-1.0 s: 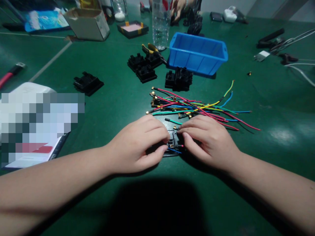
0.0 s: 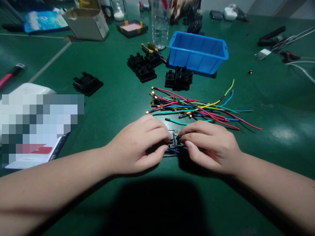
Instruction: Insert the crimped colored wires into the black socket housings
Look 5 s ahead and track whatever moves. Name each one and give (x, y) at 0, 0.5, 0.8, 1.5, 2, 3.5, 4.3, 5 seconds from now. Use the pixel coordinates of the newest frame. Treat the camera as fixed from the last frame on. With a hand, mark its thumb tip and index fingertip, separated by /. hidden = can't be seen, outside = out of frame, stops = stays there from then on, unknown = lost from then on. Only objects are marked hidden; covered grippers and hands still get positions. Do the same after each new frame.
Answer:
right hand: (186, 142)/(183, 149) (183, 143)/(180, 149) (182, 143)/(178, 148) (190, 135)/(180, 132) (187, 142)/(178, 141) (187, 145)/(176, 145) stops

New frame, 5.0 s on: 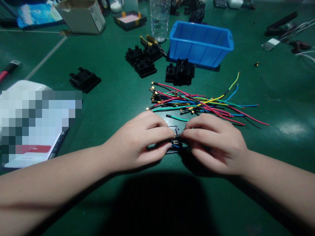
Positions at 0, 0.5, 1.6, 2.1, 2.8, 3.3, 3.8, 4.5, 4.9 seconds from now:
right hand: (192, 142)/(180, 142) (192, 140)/(180, 141) (193, 139)/(182, 142) (193, 137)/(182, 142) (190, 139)/(181, 141) (191, 138)/(181, 142) (189, 143)/(178, 143) (185, 147)/(174, 144) (181, 148)/(175, 143)

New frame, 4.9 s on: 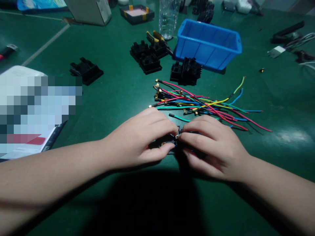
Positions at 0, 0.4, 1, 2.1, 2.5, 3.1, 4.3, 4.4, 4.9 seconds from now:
black socket housing: (169, 140) (169, 140) (168, 141) (176, 137) (170, 136) stops
short blue crimped wire: (179, 136) (187, 137) (185, 136) stops
bunch of colored crimped wires: (200, 104) (200, 104) (200, 104) (204, 102) (204, 100) (205, 99) (200, 101) stops
left hand: (171, 143)/(174, 140) (173, 144)/(174, 140) (172, 144)/(174, 140) (168, 135)/(174, 131) (162, 115)/(163, 114) (151, 101)/(143, 75) (160, 115)/(164, 102) (160, 114)/(165, 102) (162, 116)/(164, 106)
right hand: (185, 149)/(179, 144) (191, 155)/(181, 151) (188, 156)/(177, 150) (196, 118)/(188, 116) (203, 117)/(193, 108) (206, 120)/(196, 114) (195, 121)/(187, 118) (193, 121)/(186, 117) (194, 123)/(188, 120)

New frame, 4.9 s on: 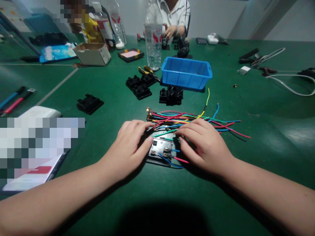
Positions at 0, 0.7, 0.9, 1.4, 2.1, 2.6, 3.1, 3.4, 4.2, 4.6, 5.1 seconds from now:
left hand: (152, 137)/(154, 127) (152, 139)/(155, 139) (152, 139)/(154, 141) (153, 139)/(155, 141) (151, 137)/(151, 144) (154, 141)/(157, 147) (154, 141)/(156, 142) (154, 140)/(156, 142) (154, 139)/(156, 133) (155, 140)/(159, 136) (155, 140)/(159, 137)
right hand: (180, 140)/(175, 137) (179, 138)/(174, 133) (179, 138)/(173, 132) (181, 138)/(175, 128) (180, 142)/(174, 136) (182, 142)/(174, 131) (182, 135)/(180, 131) (182, 137)/(179, 134) (182, 137)/(178, 132) stops

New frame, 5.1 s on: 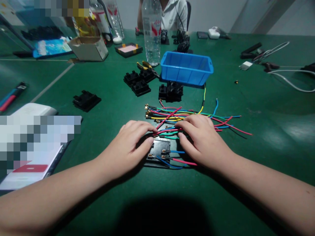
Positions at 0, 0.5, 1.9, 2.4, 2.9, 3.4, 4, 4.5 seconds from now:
red crimped wire: hidden hidden (167, 124) (167, 125) (167, 126) (167, 130) (168, 134) (168, 135)
left hand: (154, 138)/(158, 134) (154, 137)/(162, 134) (149, 133)/(152, 134) (147, 129)/(148, 125) (147, 128)/(148, 126) (151, 131)/(150, 126) (154, 135)/(148, 128) (151, 135)/(151, 133)
right hand: (180, 134)/(176, 130) (179, 133)/(173, 128) (181, 134)/(173, 126) (182, 136)/(176, 135) (185, 136)/(177, 135) (183, 136)/(176, 128) (180, 140)/(175, 137) (181, 142)/(175, 140)

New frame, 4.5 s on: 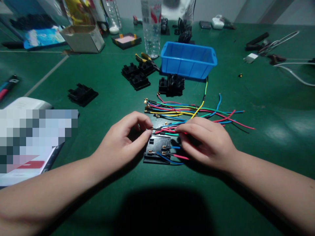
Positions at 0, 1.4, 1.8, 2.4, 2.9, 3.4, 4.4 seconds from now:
red crimped wire: (168, 130) (172, 130) (174, 130) (173, 133) stops
left hand: (151, 131)/(151, 128) (154, 135)/(155, 133) (149, 138)/(155, 128) (148, 142)/(156, 133) (154, 141)/(158, 134) (161, 152)/(161, 135) (158, 150)/(161, 135)
right hand: (182, 137)/(176, 135) (186, 137)/(181, 137) (185, 137)/(181, 138) (187, 140)/(178, 138) (186, 141)/(179, 139) (187, 139)/(179, 136) (186, 139)/(182, 138)

